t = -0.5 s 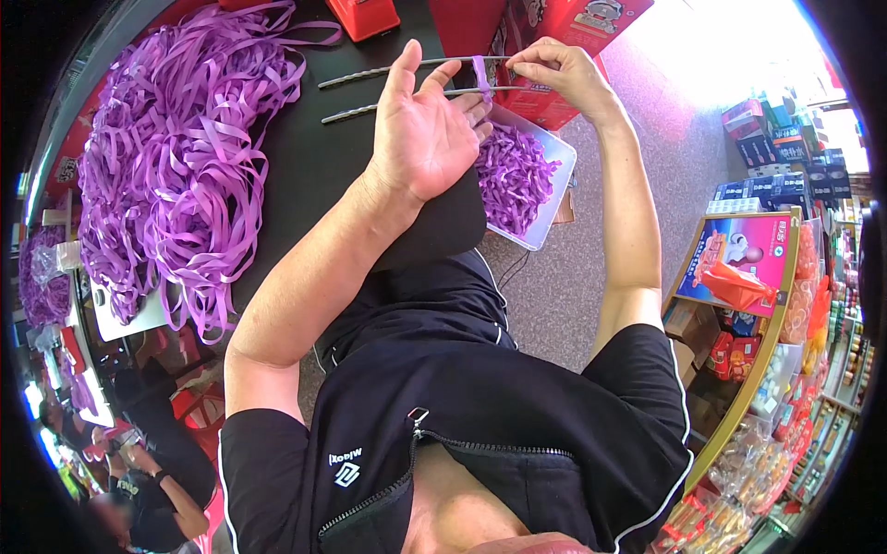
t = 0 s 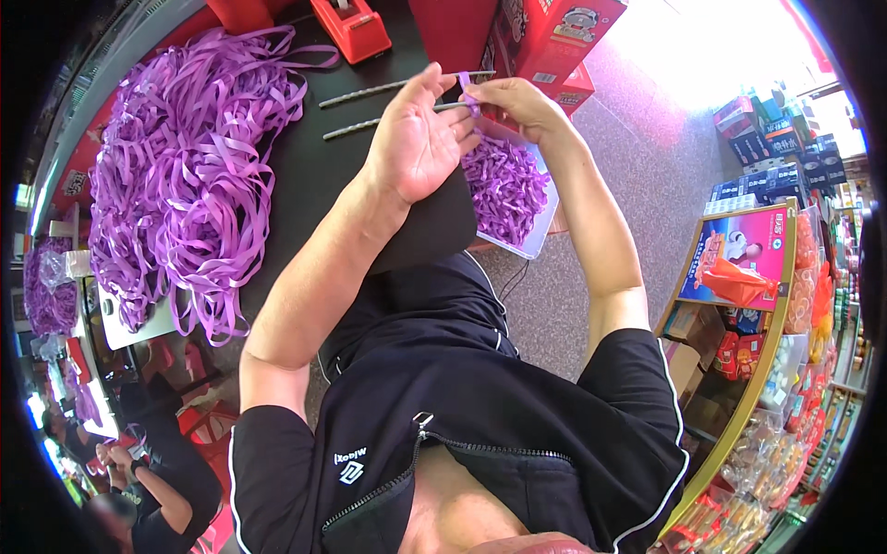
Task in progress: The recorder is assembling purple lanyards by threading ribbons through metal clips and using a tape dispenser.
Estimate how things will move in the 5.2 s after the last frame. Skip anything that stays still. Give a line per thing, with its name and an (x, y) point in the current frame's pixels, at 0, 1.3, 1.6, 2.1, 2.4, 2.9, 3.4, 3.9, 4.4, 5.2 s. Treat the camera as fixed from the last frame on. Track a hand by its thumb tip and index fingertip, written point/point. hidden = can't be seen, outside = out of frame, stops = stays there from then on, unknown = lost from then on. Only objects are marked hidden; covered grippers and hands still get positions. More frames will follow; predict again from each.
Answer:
small purple ribbon bow: (468, 93) (477, 96) (483, 93) (488, 94) (492, 97) (491, 93) (501, 98) (494, 94) (498, 92) hidden
left hand: (423, 64)/(464, 79) (468, 127)/(439, 65) stops
right hand: (472, 86)/(468, 102) (479, 99)/(482, 109) (489, 100)/(490, 107) (474, 72)/(470, 74) (481, 68)/(475, 72) (496, 99)/(495, 110) (490, 75)/(481, 75) (492, 90)/(484, 100) (496, 78)/(487, 80) (522, 180)/(511, 185)

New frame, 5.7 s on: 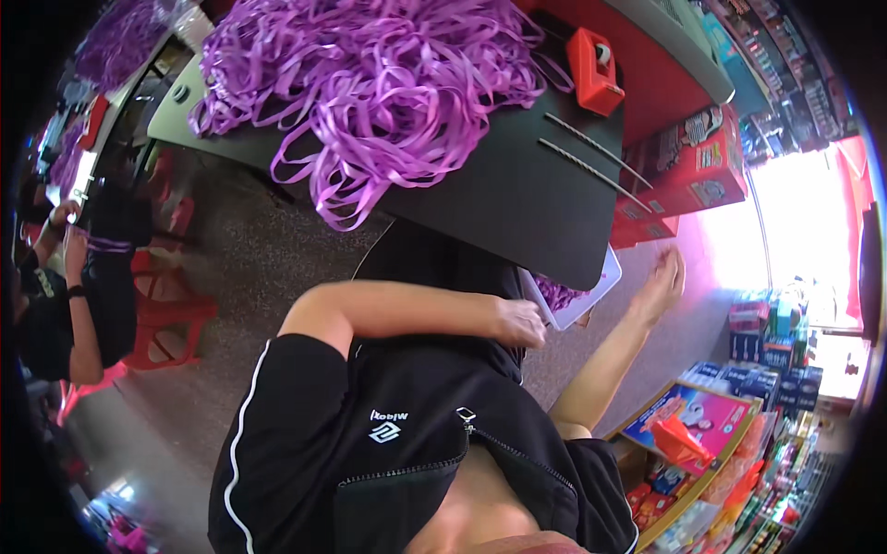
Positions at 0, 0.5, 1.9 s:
long purple ribbon strip: hidden (491, 16) (564, 46)
left hand: (523, 338)/(524, 336) (443, 278)/(439, 246) (441, 270)/(437, 245)
right hand: (669, 255)/(668, 246) (492, 18)/(482, 8) (675, 17)/(666, 17)

